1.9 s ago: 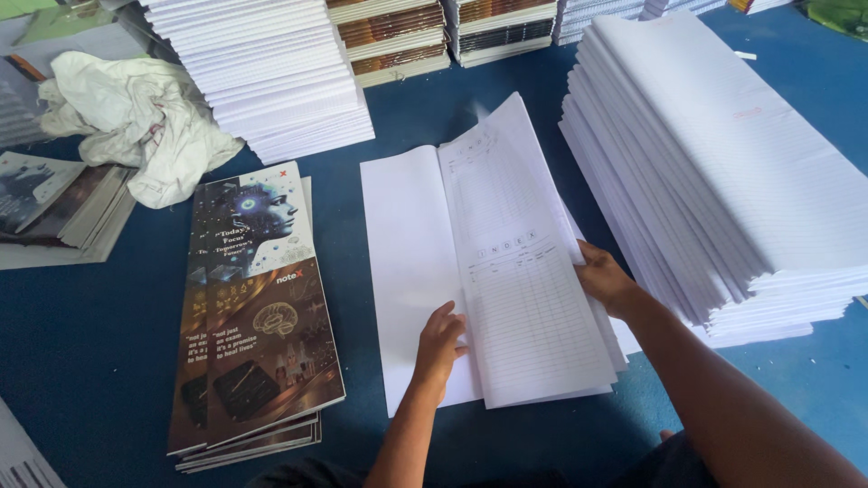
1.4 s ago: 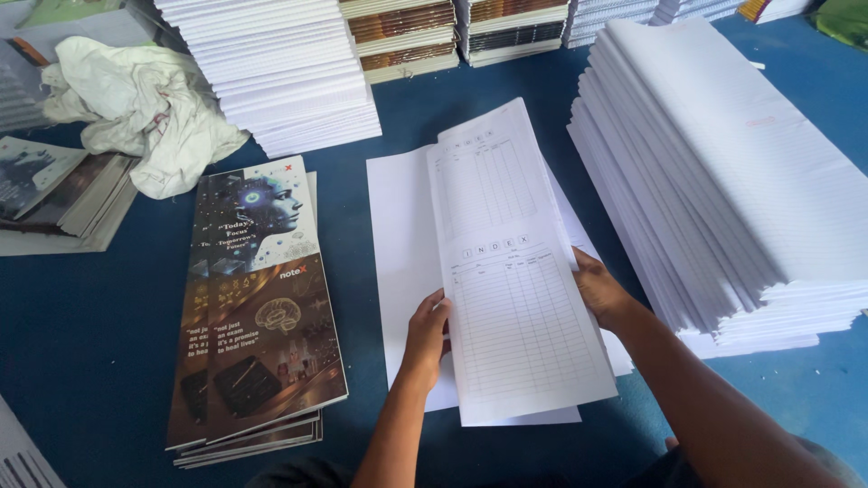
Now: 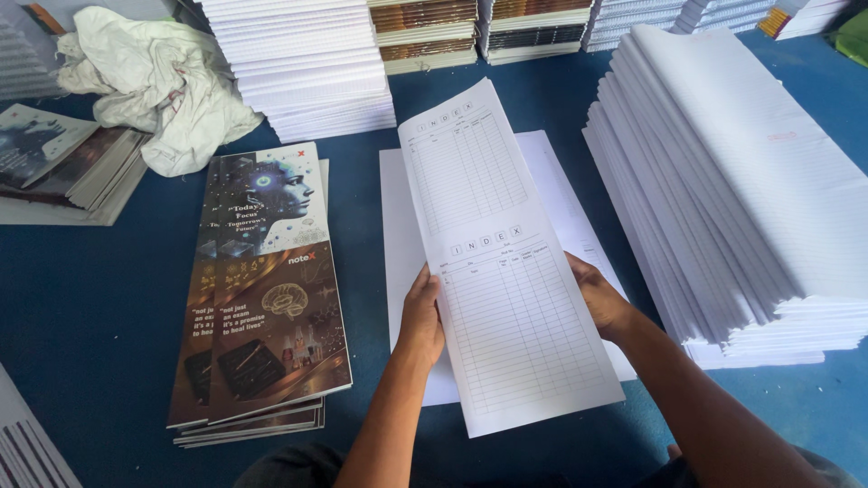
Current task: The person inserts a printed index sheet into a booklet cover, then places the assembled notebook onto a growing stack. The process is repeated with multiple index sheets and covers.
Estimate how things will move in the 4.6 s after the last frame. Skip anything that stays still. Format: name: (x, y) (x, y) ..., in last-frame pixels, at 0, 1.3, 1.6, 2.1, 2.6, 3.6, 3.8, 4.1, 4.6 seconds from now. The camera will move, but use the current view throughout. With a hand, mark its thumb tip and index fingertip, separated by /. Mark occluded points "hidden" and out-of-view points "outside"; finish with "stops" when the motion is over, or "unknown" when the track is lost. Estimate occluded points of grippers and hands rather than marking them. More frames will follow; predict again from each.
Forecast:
folded white index sheet with pages inside: (499, 252) (492, 252) (491, 249) (485, 249) (505, 250) (505, 261) (506, 251) (525, 239) (516, 272)
left hand: (438, 272)/(444, 257) (439, 266)/(450, 269) (444, 263)/(452, 261) (439, 255)/(445, 249) (457, 256)/(468, 250) (462, 272)/(468, 267) (462, 269)/(468, 270) (479, 297)/(482, 296) (478, 314)/(481, 313)
right hand: (540, 282)/(532, 256) (538, 288)/(531, 258) (538, 287)/(528, 258) (532, 277)/(530, 266) (559, 262)/(526, 262) (534, 264)/(538, 247) (538, 259)/(539, 239) (548, 245)/(552, 230) (541, 278)/(549, 280)

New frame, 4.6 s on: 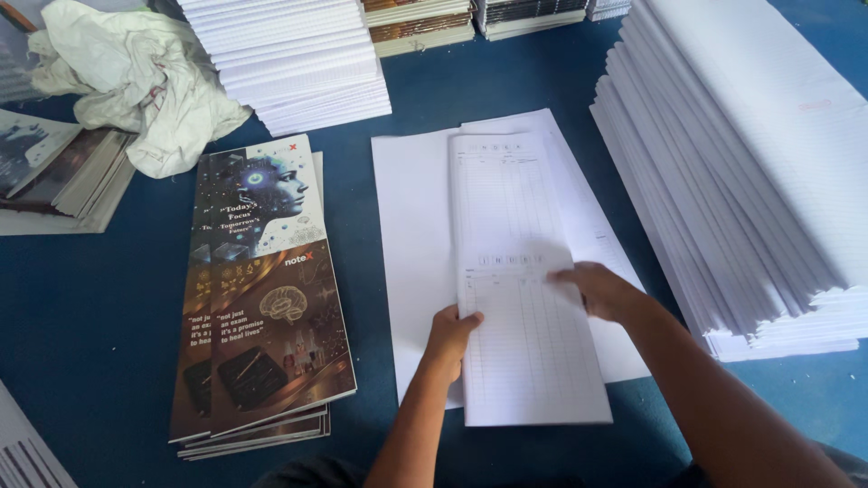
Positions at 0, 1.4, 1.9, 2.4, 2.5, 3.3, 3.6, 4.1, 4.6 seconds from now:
folded white index sheet with pages inside: (521, 266) (524, 254) (519, 257) (519, 258) (519, 259) (519, 259) (518, 260) (520, 258) (544, 246)
printed noteX notebook cover: (274, 263) (274, 263) (274, 263) (268, 263) (269, 264) (294, 257) (335, 249) (411, 246) (421, 251)
left hand: (482, 311)/(485, 309) (469, 304)/(477, 309) (431, 287)/(428, 291) (357, 304)/(290, 281) (355, 309)/(288, 285) (360, 298)/(347, 293) (395, 288)/(380, 274) (459, 290)/(448, 274) (475, 290)/(458, 278)
right hand: (547, 272)/(555, 273) (546, 279)/(549, 260) (540, 286)/(547, 270) (541, 286)/(545, 271) (539, 287)/(545, 270) (538, 289)/(542, 270) (538, 288)/(542, 270) (538, 288)/(544, 272) (570, 272)/(577, 253)

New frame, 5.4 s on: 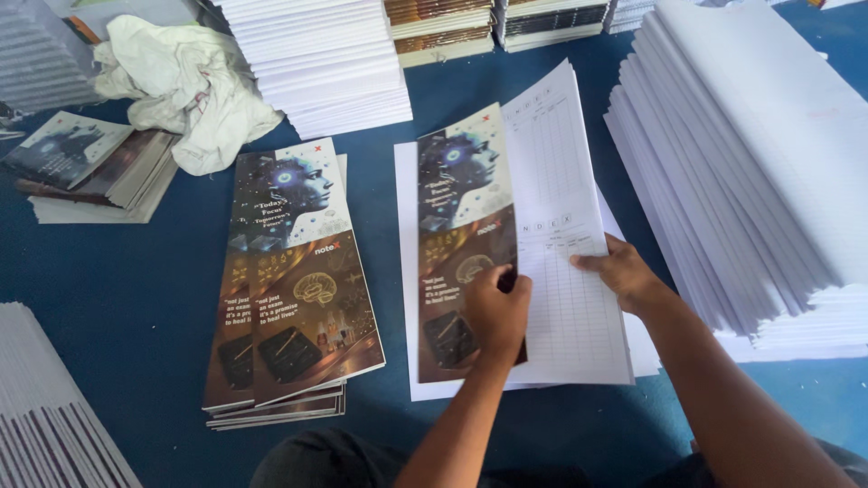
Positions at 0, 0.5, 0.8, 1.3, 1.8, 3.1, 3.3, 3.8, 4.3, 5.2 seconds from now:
folded white index sheet with pages inside: (559, 230) (574, 246) (575, 241) (569, 233) hidden hidden hidden hidden hidden hidden
printed noteX notebook cover: (469, 233) (509, 228) (514, 231) (498, 229) (507, 227) (508, 221) (505, 220) (507, 223) (502, 241) (497, 244)
left hand: (524, 277)/(511, 269) (572, 279)/(557, 269) (557, 289)/(548, 295) (448, 278)/(435, 254) (452, 280)/(444, 255) (459, 281)/(447, 254) (461, 280)/(446, 257) (463, 276)/(444, 250) (459, 286)/(442, 263) (456, 288)/(449, 268)
right hand: (573, 260)/(576, 243) (565, 273)/(558, 257) (566, 270)/(557, 257) (558, 263)/(552, 252) (560, 271)/(552, 253) (551, 272)/(543, 254) (551, 267)/(544, 249) (552, 275)/(544, 268) (543, 286)/(535, 267) (531, 282)/(534, 278)

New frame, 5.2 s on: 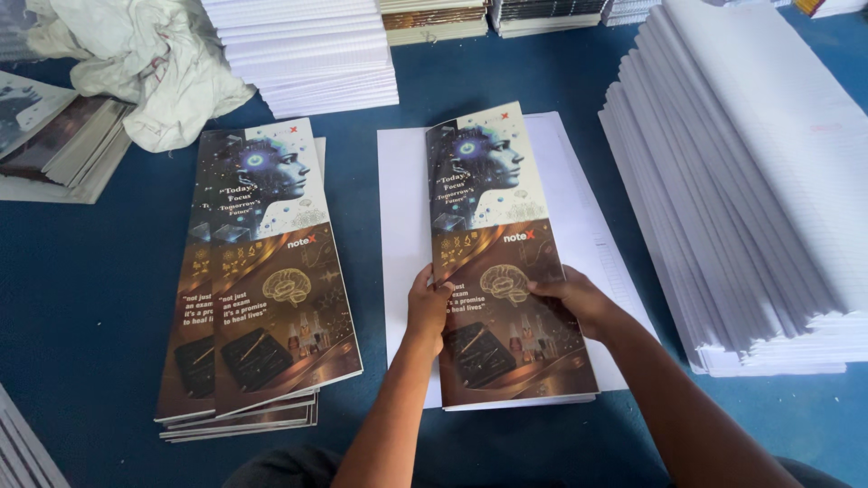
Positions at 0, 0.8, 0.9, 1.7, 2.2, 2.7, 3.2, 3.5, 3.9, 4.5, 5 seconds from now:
printed noteX notebook cover: (496, 241) (503, 241) (503, 238) (487, 245) (354, 229) outside hidden hidden outside outside outside
left hand: (451, 286)/(443, 264) (471, 309)/(455, 269) (470, 308)/(453, 271) (448, 311)/(439, 261) (318, 299)/(313, 230) outside outside outside outside outside outside
right hand: (530, 282)/(532, 276) (537, 280)/(538, 273) (538, 282)/(536, 274) (524, 291)/(529, 285) (439, 264)/(443, 250) (190, 320)/(195, 264) outside outside outside outside outside

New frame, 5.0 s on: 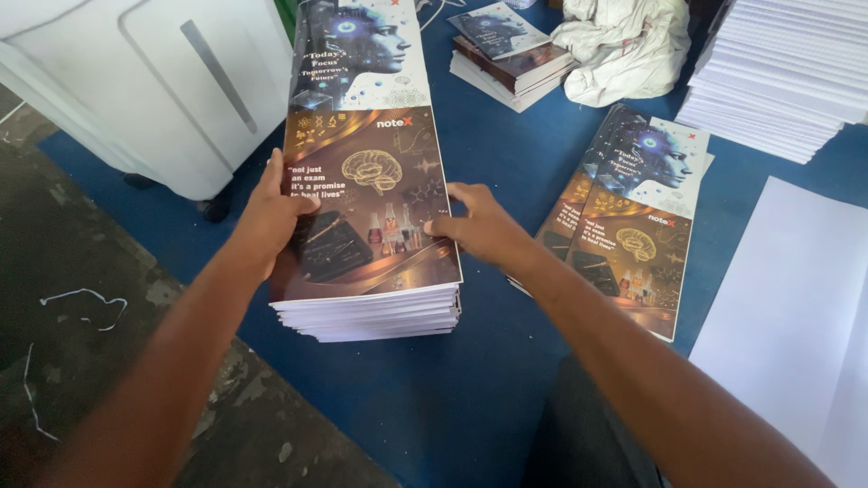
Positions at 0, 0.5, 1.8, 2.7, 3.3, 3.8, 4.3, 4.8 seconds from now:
printed noteX notebook cover: (361, 127) (364, 129) (394, 110) (394, 110) hidden hidden hidden hidden
left hand: (317, 203)/(276, 151) (310, 195)/(289, 158) (688, 104)/(692, 111) (717, 324)/(694, 313) (720, 324)/(694, 328) (764, 327)/(744, 334) (772, 331)/(746, 334) (742, 302)/(714, 293)
right hand: (429, 227)/(429, 203) (426, 227)/(432, 202) (711, 174)/(697, 173) (819, 396)/(852, 377) (804, 437)/(822, 380) (779, 388)/(794, 362) (786, 373)/(782, 367) (794, 368)/(797, 372)

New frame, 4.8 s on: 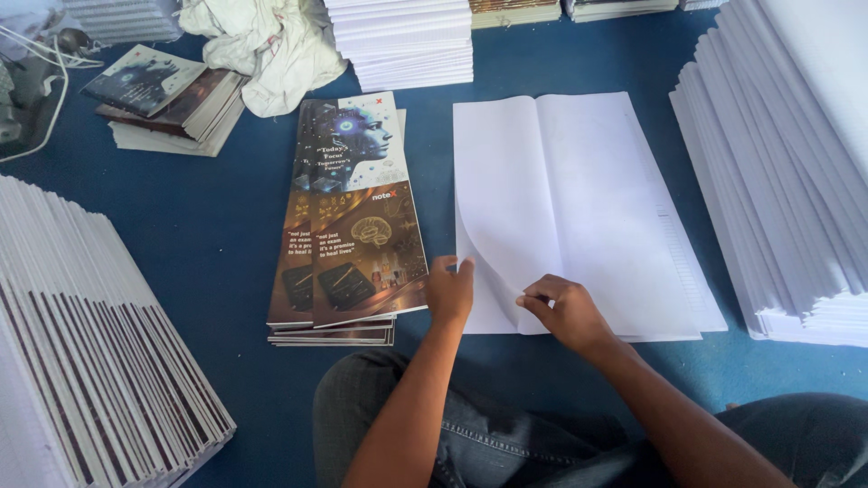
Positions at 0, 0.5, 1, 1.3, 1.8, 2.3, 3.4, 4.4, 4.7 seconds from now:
white index sheet: (556, 210) (557, 210) (561, 210) (560, 206) (558, 206) (563, 205) (567, 197) (576, 197) (569, 199)
folded bundle of ruled pages: (834, 75) (834, 75) (834, 75) (834, 75) outside outside outside (815, 113) (722, 149)
left hand: (472, 258)/(456, 258) (487, 266)/(478, 260) (482, 275)/(478, 260) (481, 272)/(476, 259) (480, 273)/(477, 262) (479, 268)/(475, 259) (477, 262)/(471, 253) (499, 238)/(492, 213) (540, 243)/(535, 211)
right hand: (520, 301)/(526, 300) (517, 313)/(519, 309) (644, 221)/(649, 207) (783, 176)/(828, 142) (842, 190)/(859, 167) (811, 190)/(836, 173) (859, 171)/outside (723, 170)/(730, 153) (664, 193)/(668, 182)

